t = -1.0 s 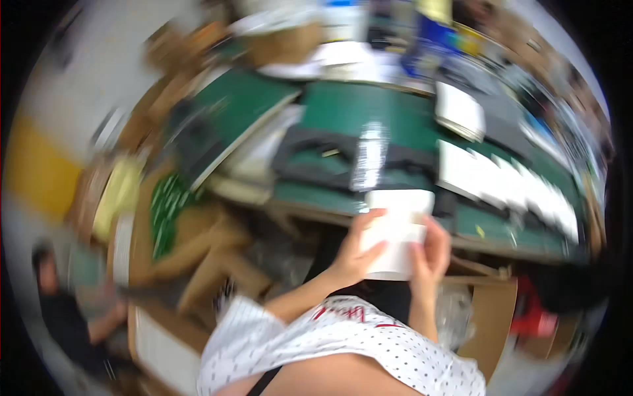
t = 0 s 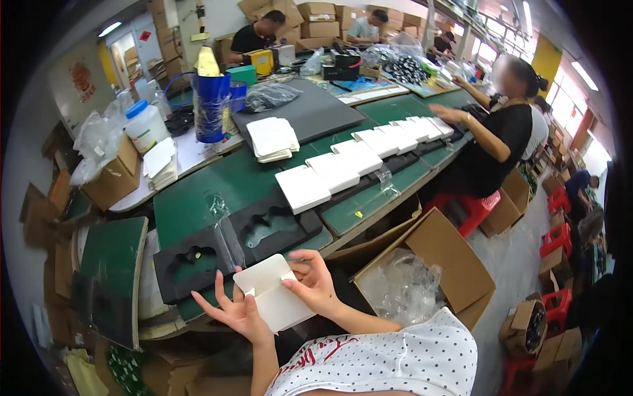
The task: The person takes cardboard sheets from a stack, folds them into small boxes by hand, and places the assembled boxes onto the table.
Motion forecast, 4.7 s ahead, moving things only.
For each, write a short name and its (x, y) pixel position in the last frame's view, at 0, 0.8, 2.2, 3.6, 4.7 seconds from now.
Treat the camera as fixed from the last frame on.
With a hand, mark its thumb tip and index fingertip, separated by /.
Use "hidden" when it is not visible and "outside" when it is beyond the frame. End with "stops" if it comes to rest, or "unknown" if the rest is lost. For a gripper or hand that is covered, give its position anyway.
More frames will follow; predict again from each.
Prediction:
white cardboard box: (274, 294) (277, 311) (242, 258) (280, 209) (280, 209)
white cardboard sheet: (272, 136) (272, 136) (272, 136) (229, 157) (254, 300)
left hand: (244, 294)/(210, 281) (256, 296)/(252, 289) (221, 286)/(215, 273) (212, 282)/(224, 263) (250, 310)/(214, 295)
right hand: (286, 280)/(288, 266) (279, 291)/(277, 282) (333, 199)/(316, 178) (257, 178)/(253, 169) (262, 296)/(258, 267)

